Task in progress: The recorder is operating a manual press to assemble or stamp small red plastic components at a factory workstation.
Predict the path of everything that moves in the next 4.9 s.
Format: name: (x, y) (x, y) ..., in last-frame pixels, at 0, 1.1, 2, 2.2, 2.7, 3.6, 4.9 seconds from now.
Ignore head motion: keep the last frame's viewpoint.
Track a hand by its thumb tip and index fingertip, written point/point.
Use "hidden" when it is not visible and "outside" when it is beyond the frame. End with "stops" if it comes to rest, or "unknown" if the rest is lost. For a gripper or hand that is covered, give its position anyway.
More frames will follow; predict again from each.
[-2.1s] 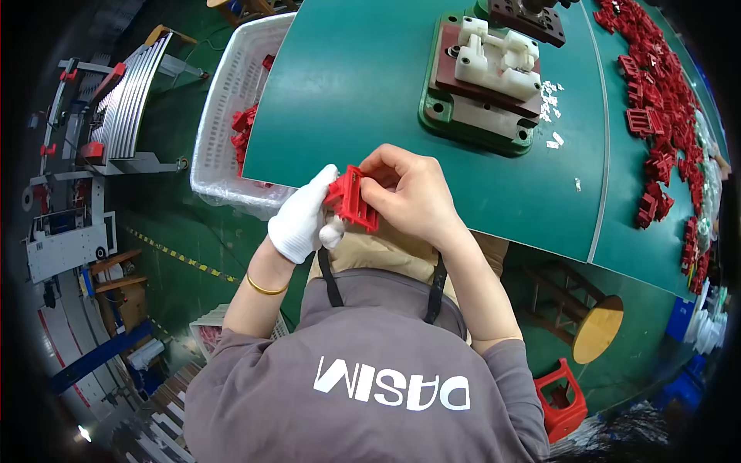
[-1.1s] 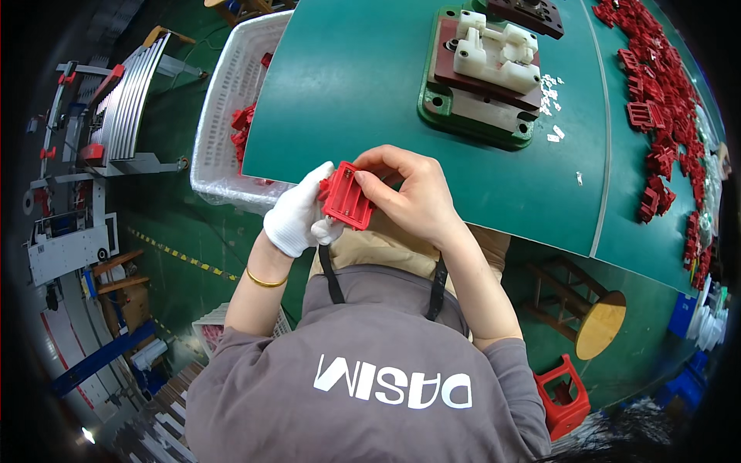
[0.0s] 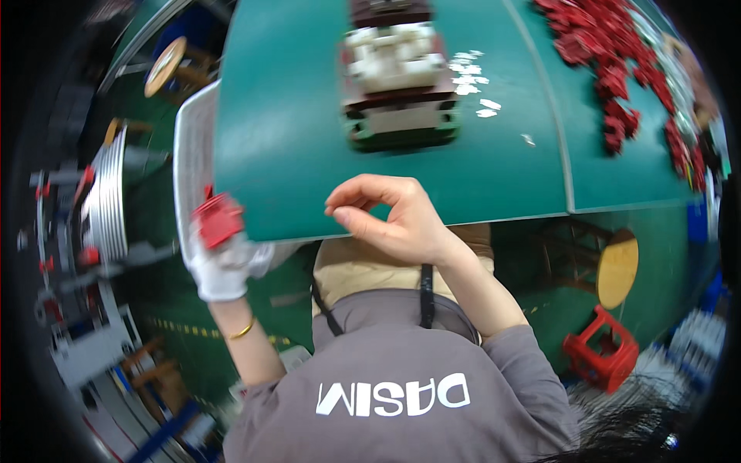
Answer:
left hand: (197, 223)/(223, 205) (424, 218)/(431, 198) (444, 221)/(461, 186) (448, 220)/(465, 183) (447, 215)/(463, 180) (453, 206)/(462, 181) (453, 202)/(465, 184)
right hand: (340, 214)/(335, 204) (528, 141)/(531, 142) (516, 140)/(521, 133) (525, 138)/(529, 128) (669, 131)/(669, 128) unknown

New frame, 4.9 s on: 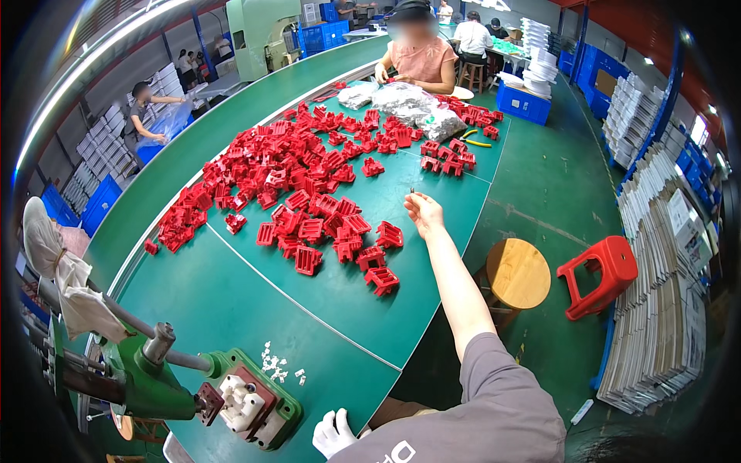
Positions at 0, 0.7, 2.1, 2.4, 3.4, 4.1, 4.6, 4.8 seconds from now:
red plastic battery housing: (390, 235) (390, 235) (390, 235) (396, 231) (297, 417) (240, 426) (233, 398) (234, 397)
left hand: (348, 423)/(341, 411) (349, 426)/(341, 413) (362, 427)/(342, 412) (366, 430)/(344, 412) (313, 431)/(274, 409) (255, 437)/(226, 415) (241, 409)/(217, 391) (239, 405)/(219, 389)
right hand: (411, 194)/(413, 192) (409, 197)/(410, 194) (397, 234)/(401, 211) (395, 246)/(400, 222) (315, 426)/(296, 400) (292, 432)/(274, 405) (306, 422)/(302, 417) (305, 422)/(302, 418)

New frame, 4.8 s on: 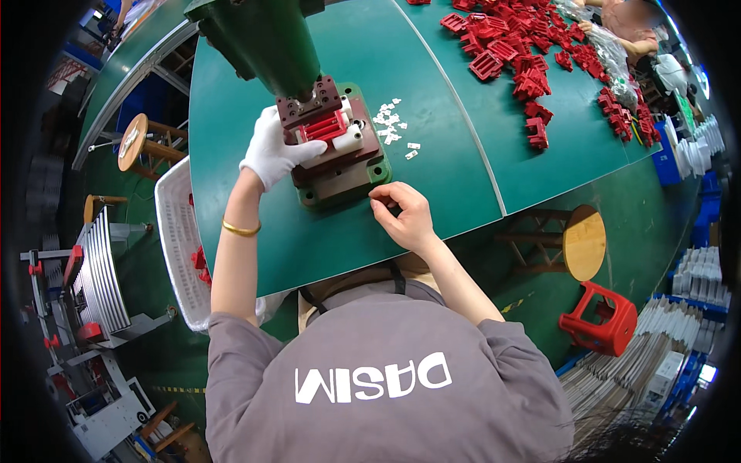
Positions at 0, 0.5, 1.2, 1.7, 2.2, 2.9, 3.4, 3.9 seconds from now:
left hand: (320, 139)/(309, 111) (327, 161)/(303, 112) (333, 156)/(305, 108) (227, 136)/(222, 127) (306, 134)/(288, 120) (252, 136)/(257, 128) (255, 132)/(253, 127) (262, 134)/(256, 130)

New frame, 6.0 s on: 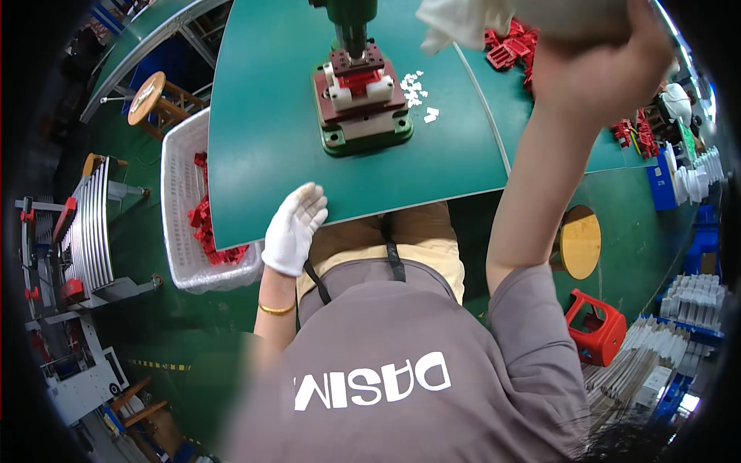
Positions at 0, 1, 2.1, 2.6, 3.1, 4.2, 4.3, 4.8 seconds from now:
red plastic battery housing: (360, 80) (360, 80) (360, 80) (360, 80) (360, 80) (319, 131) stops
left hand: (292, 194)/(310, 185) (372, 220)/(387, 210) (352, 202)/(366, 192) (342, 196)/(352, 184) (350, 107)/(330, 66) (328, 153)/(302, 110) stops

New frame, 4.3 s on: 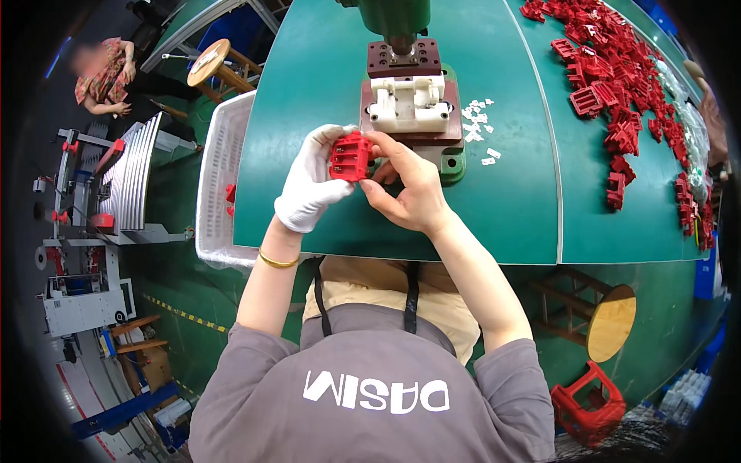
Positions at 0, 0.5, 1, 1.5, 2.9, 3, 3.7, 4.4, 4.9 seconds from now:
red plastic battery housing: (350, 157) (353, 161) (352, 161) (354, 163) (328, 160) (327, 162) (252, 160) hidden hidden
red plastic battery housing: (616, 192) (616, 192) (616, 192) (616, 192) (616, 192) (616, 192) (616, 192) (602, 182) (438, 176)
left hand: (356, 189)/(343, 128) (356, 190)/(342, 129) (363, 191)/(341, 134) (366, 188)/(327, 131) (302, 157)/(325, 155) (304, 160)/(326, 158) (235, 164)/(254, 147) (212, 162)/(215, 149) (438, 210)/(428, 140)
right hand: (363, 188)/(372, 134) (364, 191)/(371, 139) (366, 185)/(370, 137) (382, 167)/(360, 141) (378, 172)/(357, 155) (378, 173)/(357, 160) (526, 149)/(514, 135) (594, 190)/(603, 187) (446, 205)/(444, 189)

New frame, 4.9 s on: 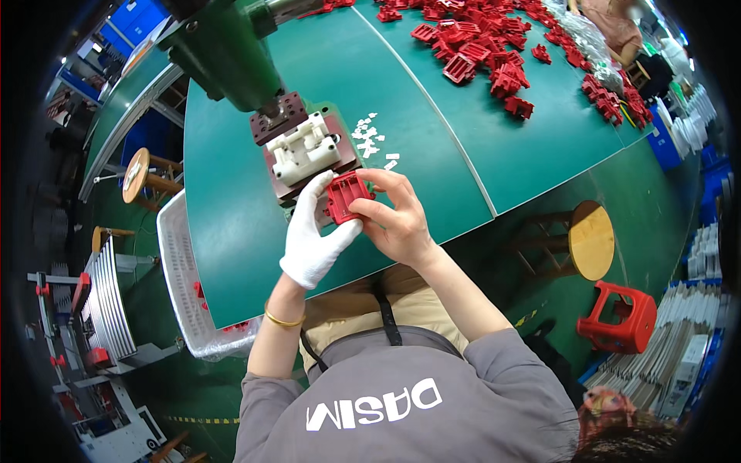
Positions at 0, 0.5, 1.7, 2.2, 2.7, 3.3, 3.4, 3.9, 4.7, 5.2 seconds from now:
red plastic battery housing: (347, 198) (341, 204) (303, 141) (309, 145) (309, 145) (309, 145) (309, 145) (309, 145) (305, 136) (180, 268)
cloth-wrapped press lever: hidden hidden hidden hidden hidden (476, 102) (477, 107) (493, 112) outside hidden
left hand: (358, 224)/(328, 173) (343, 231)/(321, 182) (300, 161)/(289, 126) (293, 231)/(259, 193) (334, 268)/(315, 233) (356, 285)/(343, 249) (357, 283)/(344, 248) (331, 258)/(310, 218) (308, 151)/(301, 126) (184, 262)/(174, 255)
right hand: (366, 218)/(354, 206) (339, 225)/(342, 183) (340, 205)/(349, 169) outside unknown

